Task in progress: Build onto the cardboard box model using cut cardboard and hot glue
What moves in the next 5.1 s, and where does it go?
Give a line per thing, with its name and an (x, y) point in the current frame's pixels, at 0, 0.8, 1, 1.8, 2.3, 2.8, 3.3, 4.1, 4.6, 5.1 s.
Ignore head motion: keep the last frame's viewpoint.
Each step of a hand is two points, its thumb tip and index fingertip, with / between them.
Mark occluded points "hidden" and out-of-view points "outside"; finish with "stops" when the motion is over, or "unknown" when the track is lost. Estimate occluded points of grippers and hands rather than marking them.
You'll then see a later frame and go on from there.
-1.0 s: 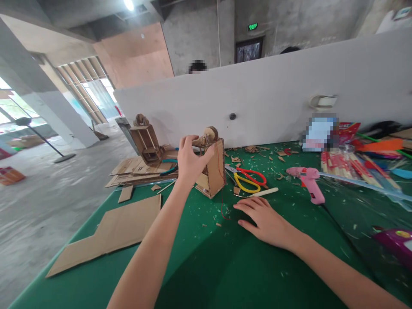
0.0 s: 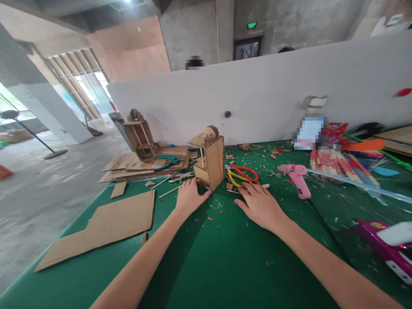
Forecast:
small cardboard rectangle: (118, 190) (118, 190) (118, 190) (121, 177) (230, 196) (230, 180) (219, 181) (222, 183) (224, 181) (232, 183)
left hand: (209, 190)/(199, 181) (187, 188)/(189, 184) (154, 195)/(147, 185) (170, 179)/(168, 174) (222, 208)/(226, 192) (212, 204)/(212, 201) (207, 200)/(202, 209) (228, 205)/(230, 195) (230, 195)/(230, 194) (233, 198)/(233, 194)
right hand: (237, 198)/(240, 188) (244, 191)/(246, 177) (240, 198)/(234, 185) (239, 198)/(234, 187) (235, 199)/(231, 186) (234, 182)/(233, 171) (225, 181)/(225, 177) (231, 185)/(233, 182) (245, 182)/(244, 175) (239, 189)/(237, 189)

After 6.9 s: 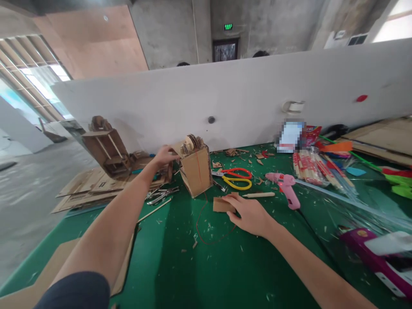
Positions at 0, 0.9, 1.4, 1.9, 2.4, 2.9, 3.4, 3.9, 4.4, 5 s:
small cardboard rectangle: (223, 204) (194, 208) (177, 210) stops
squarish cardboard piece: hidden (183, 209) (218, 200) (209, 202) (208, 200) (208, 201) (210, 200) (213, 198) (224, 234) (225, 232)
large notched cardboard sheet: (80, 266) (80, 266) (80, 266) (80, 266) (80, 266) outside outside outside outside (204, 307)
left hand: (181, 146)/(181, 144) (179, 211)/(174, 212) (204, 240)/(202, 243) (204, 245)/(198, 256) (151, 216)/(148, 213) (123, 266)/(112, 268) (222, 278)/(212, 271) (203, 236)/(197, 232) (198, 221)/(202, 215) (221, 249)/(220, 239)
right hand: (231, 211)/(223, 198) (193, 218)/(193, 195) (227, 202)/(221, 192) (211, 210)/(213, 200) (208, 209)/(212, 197) (209, 211)/(212, 201) (212, 210)/(214, 198) (214, 207)/(217, 199) (229, 248)/(229, 232) (238, 239)/(230, 233)

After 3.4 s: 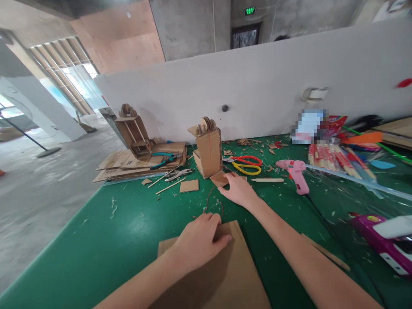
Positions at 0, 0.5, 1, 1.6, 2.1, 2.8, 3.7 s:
squarish cardboard piece: (220, 179) (222, 178) (230, 204) (231, 204) (234, 204) (235, 206) (235, 214)
large notched cardboard sheet: (216, 276) (203, 262) (199, 256) (210, 253) (210, 253) (210, 253) (212, 258)
left hand: (226, 235)/(218, 230) (212, 205)/(207, 203) (208, 193)/(212, 190) (227, 215)/(227, 209) (233, 218)/(232, 205) (233, 219)/(233, 204) (232, 228)/(232, 215)
right hand: (220, 187)/(223, 178) (223, 185)/(226, 179) (234, 216)/(235, 203) (242, 210)/(236, 206) (253, 204)/(244, 201) (249, 211)/(239, 203) (270, 181)/(265, 183)

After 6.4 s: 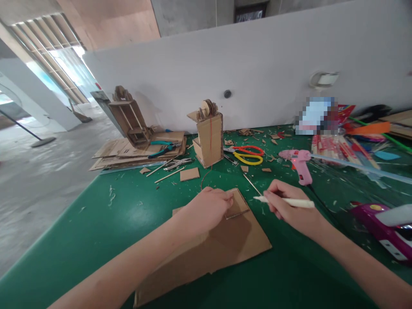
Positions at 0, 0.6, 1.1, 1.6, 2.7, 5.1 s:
white pen: (285, 202) (255, 182) (263, 183) (259, 184) (258, 187) (256, 194)
left hand: (222, 210)/(226, 213) (227, 212)/(236, 206) (220, 196)/(230, 204) (225, 198)/(229, 207) (227, 204)/(231, 207) (228, 211)/(235, 212)
right hand: (263, 191)/(272, 201) (243, 172)/(245, 174) (252, 172)/(253, 174) (250, 174)/(249, 176) (248, 175)/(246, 176) (243, 183)/(239, 180)

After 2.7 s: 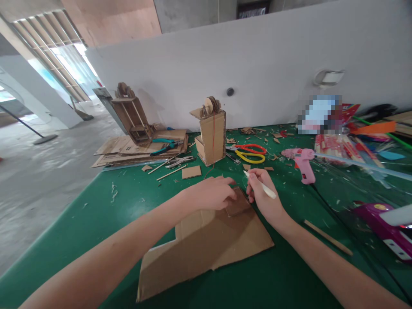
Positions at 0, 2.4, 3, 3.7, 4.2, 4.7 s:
white pen: (261, 185) (258, 191) (225, 182) (220, 186) (220, 188) (222, 195)
left hand: (230, 201)/(233, 205) (230, 209)/(237, 210) (237, 214)/(239, 206) (234, 214)/(238, 205) (234, 214)/(238, 206) (255, 222)/(245, 211)
right hand: (250, 173)/(249, 174) (245, 180)/(242, 178) (212, 180)/(220, 189) (209, 189)/(216, 193) (209, 190)/(219, 194) (213, 202)/(221, 204)

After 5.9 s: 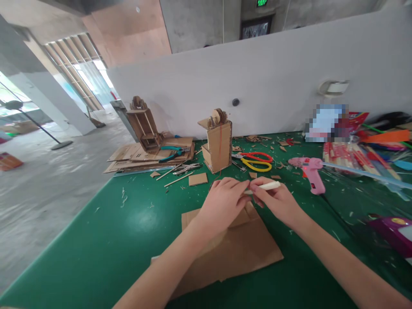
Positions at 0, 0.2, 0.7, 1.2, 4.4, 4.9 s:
white pen: (263, 188) (264, 188) (273, 180) (286, 174) (271, 176) (271, 176)
left hand: (248, 196)/(249, 187) (244, 195)/(248, 197) (228, 187)/(230, 180) (206, 169)/(207, 173) (160, 127)/(138, 126) (144, 131)/(134, 127)
right hand: (250, 186)/(249, 192) (253, 186)/(253, 191) (270, 174)/(267, 179) (282, 167)/(281, 172) (270, 188)/(270, 189) (269, 188)/(270, 189)

